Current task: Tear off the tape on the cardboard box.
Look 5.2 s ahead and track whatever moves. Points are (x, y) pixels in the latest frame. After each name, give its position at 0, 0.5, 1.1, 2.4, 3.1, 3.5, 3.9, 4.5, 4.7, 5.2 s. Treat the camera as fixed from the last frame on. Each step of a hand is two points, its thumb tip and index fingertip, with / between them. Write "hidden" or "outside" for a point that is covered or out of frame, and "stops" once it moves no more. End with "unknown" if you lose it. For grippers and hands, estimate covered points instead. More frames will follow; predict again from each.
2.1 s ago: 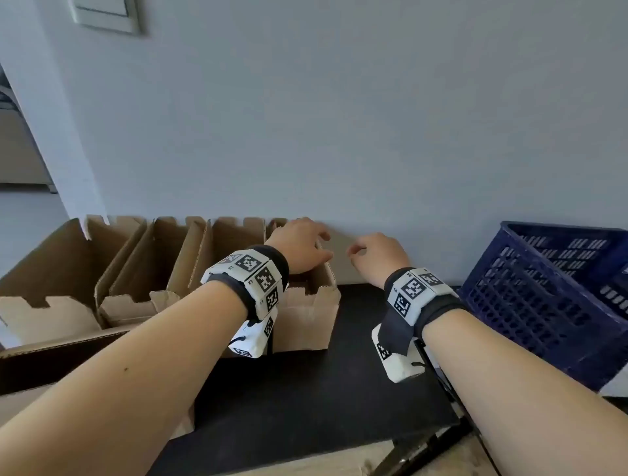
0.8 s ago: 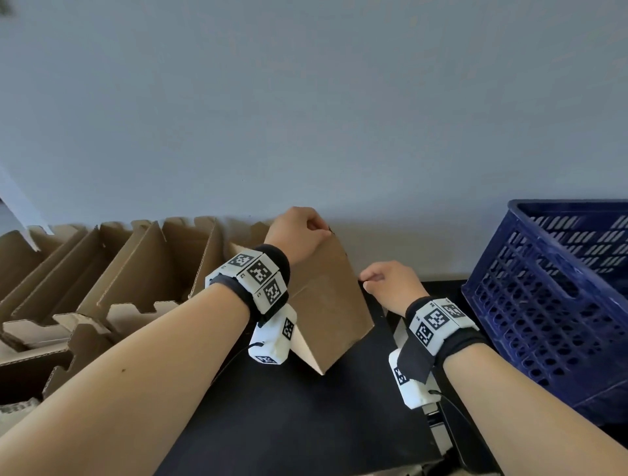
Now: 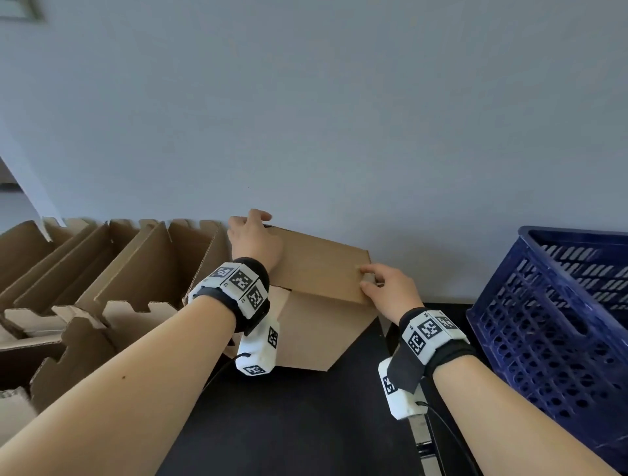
brown cardboard box: (304, 299) (291, 303) (282, 302) stops
strip of clear tape: hidden hidden hidden hidden hidden (319, 266) (309, 271) (329, 266) (332, 268) (340, 265)
left hand: (266, 238)/(267, 216) (294, 257)/(283, 241) (303, 270)/(291, 241) (304, 269)/(291, 242) (305, 277)/(294, 245) stops
right hand: (362, 281)/(357, 266) (328, 270)/(333, 267) (319, 273)/(304, 256) (311, 269)/(304, 261) (316, 264)/(310, 266) (324, 261)/(319, 262) (304, 271)/(320, 265) (335, 264)/(331, 255) (344, 265)/(337, 250) (339, 268)/(339, 270)

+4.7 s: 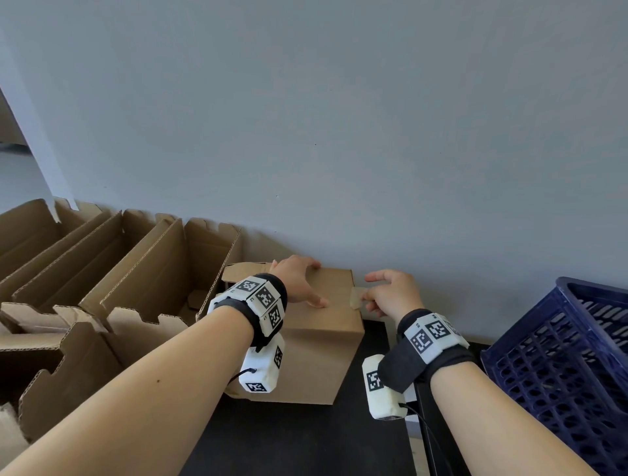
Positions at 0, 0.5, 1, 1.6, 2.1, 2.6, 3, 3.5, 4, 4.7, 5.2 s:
brown cardboard box: (296, 331) (297, 332) (313, 325) (329, 316) (314, 319) (319, 320) (318, 319) (321, 317) (335, 348) (344, 354) (342, 357)
strip of clear tape: (357, 297) (367, 296) (375, 261) (344, 247) (332, 256) (335, 261) (334, 263) (332, 261) (338, 281) (346, 308) (341, 310)
left hand: (328, 302)/(318, 263) (330, 302)/(319, 266) (354, 274)/(338, 245) (347, 275)/(342, 239) (332, 274)/(333, 245) (332, 279)/(332, 249) (332, 276)/(327, 246) (319, 267)/(318, 245) (338, 302)/(338, 277) (334, 345)/(331, 280) (332, 361)/(330, 280)
right hand: (371, 296)/(365, 279) (365, 298)/(366, 301) (380, 260)/(382, 261) (353, 245)/(352, 246) (343, 250)/(342, 253) (349, 265)/(347, 261) (353, 264)/(350, 257) (359, 251)/(357, 250) (349, 253)/(347, 255) (351, 290)/(345, 286) (340, 319)/(339, 300)

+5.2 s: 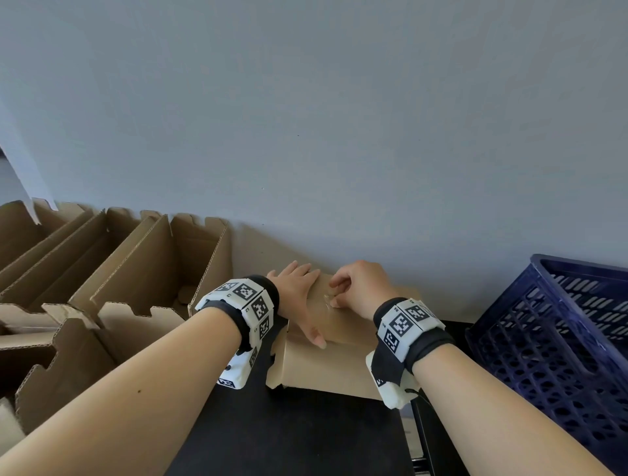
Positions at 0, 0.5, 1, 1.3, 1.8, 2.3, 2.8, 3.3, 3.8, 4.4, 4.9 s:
brown cardboard box: (334, 340) (336, 332) (344, 332) (348, 334) (349, 334) (349, 333) (352, 334) (347, 335) (342, 334) stops
strip of clear tape: (331, 295) (348, 285) (379, 281) (381, 290) (387, 289) (393, 288) (405, 303) (389, 300) (406, 298) (402, 308) (403, 304)
left hand: (323, 343)/(319, 267) (320, 339)/(326, 267) (338, 338)/(334, 271) (366, 340)/(360, 273) (364, 344)/(358, 275) (381, 352)/(381, 279) (383, 351)/(385, 279) (378, 350)/(378, 282) (373, 350)/(373, 281) (368, 349)/(379, 282) (375, 348)/(382, 278)
right hand: (330, 303)/(328, 286) (354, 275)/(347, 274) (399, 267)/(395, 259) (400, 280)/(392, 275) (376, 290)/(373, 291) (391, 284)/(390, 269) (414, 293)/(425, 273) (390, 287)/(397, 305) (416, 291)/(411, 291) (412, 302)/(401, 304) (398, 296)/(401, 303)

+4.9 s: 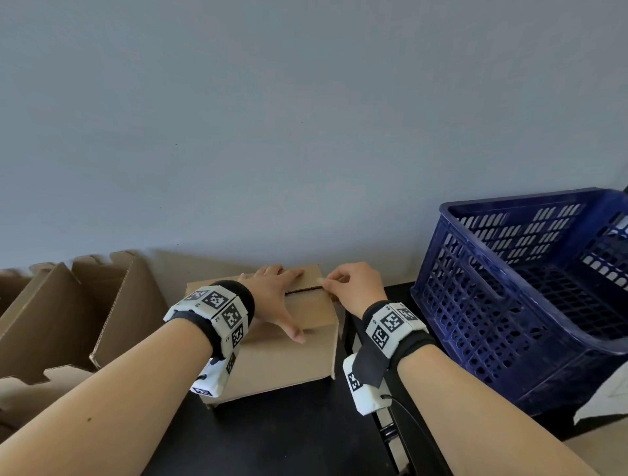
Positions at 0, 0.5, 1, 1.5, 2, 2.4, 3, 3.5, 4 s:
brown cardboard box: (269, 334) (263, 320) (256, 321) (263, 315) stops
strip of clear tape: (325, 286) (327, 256) (339, 249) (312, 260) (205, 259) (22, 343) outside outside (109, 475)
left hand: (303, 337)/(302, 265) (303, 309)/(296, 231) (299, 308)/(291, 245) (314, 266)/(312, 233) (213, 263)/(200, 259) (58, 345)/(44, 318) outside (83, 467)/(71, 467) (122, 471)/outside
right hand: (318, 279)/(323, 285) (333, 247)/(328, 251) (341, 240)/(345, 245) (316, 249)/(317, 244) (205, 242)/(210, 255) (24, 323)/(43, 305) outside (114, 432)/(105, 429) (141, 435)/(131, 437)

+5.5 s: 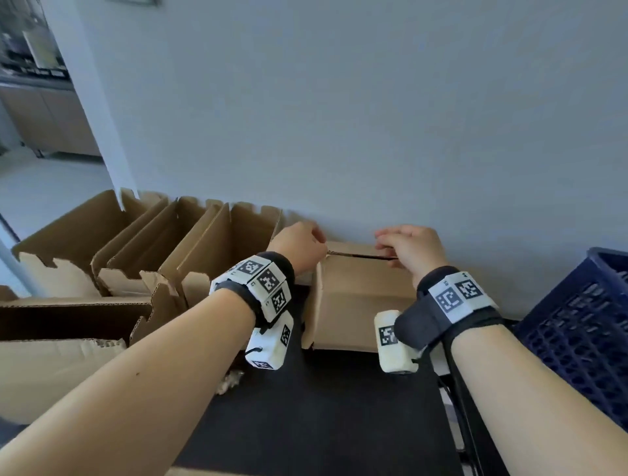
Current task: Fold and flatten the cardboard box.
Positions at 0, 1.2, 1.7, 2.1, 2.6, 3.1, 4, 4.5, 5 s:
brown cardboard box: (359, 296) (382, 289) (384, 286) (382, 291) (383, 287) (388, 286) (403, 295) (402, 297) (380, 320)
left hand: (319, 246)/(322, 244) (362, 232)/(345, 243) (363, 230)/(333, 247) (379, 236)/(345, 241) (369, 259)/(336, 228) (356, 271)/(320, 213) (341, 263)/(352, 231) (357, 253)/(354, 252) (351, 303)/(343, 293)
right hand: (381, 239)/(373, 236) (431, 247)/(427, 254) (436, 282)/(461, 286) (430, 285)/(459, 262) (462, 287)/(462, 290) (465, 292)/(468, 288) (498, 302)/(488, 277) (486, 298)/(457, 278) (467, 312)/(434, 297)

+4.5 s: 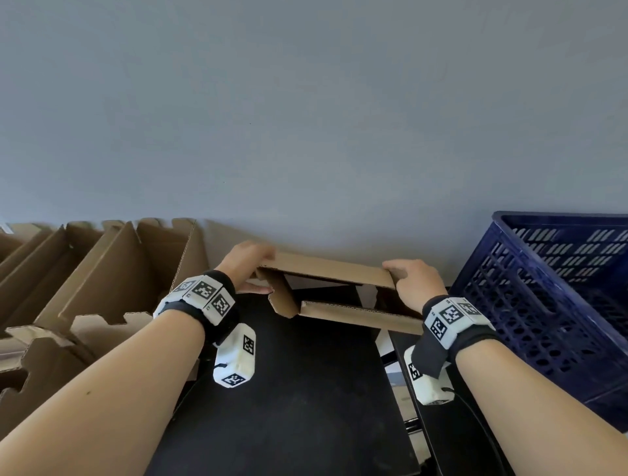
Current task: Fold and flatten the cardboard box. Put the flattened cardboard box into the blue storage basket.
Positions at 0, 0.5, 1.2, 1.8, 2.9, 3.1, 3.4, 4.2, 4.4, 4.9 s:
brown cardboard box: (336, 291) (318, 317) (310, 356) (309, 361) (312, 362) (313, 365) (314, 364) (374, 314) (431, 296) outside
left hand: (275, 258)/(273, 257) (278, 311)/(272, 300) (308, 361)/(308, 316) (305, 369)/(300, 321) (269, 355)/(229, 328) (264, 353)/(231, 341) (262, 347)/(233, 341) (290, 287)/(259, 293) (331, 266)/(292, 271) (572, 186)/(515, 197)
right hand: (407, 280)/(380, 264) (392, 296)/(362, 286) (325, 354)/(322, 324) (323, 360)/(318, 328) (354, 365)/(371, 331) (357, 370)/(377, 334) (360, 370)/(379, 331) (451, 325)/(489, 267) (520, 315)/(583, 249) outside

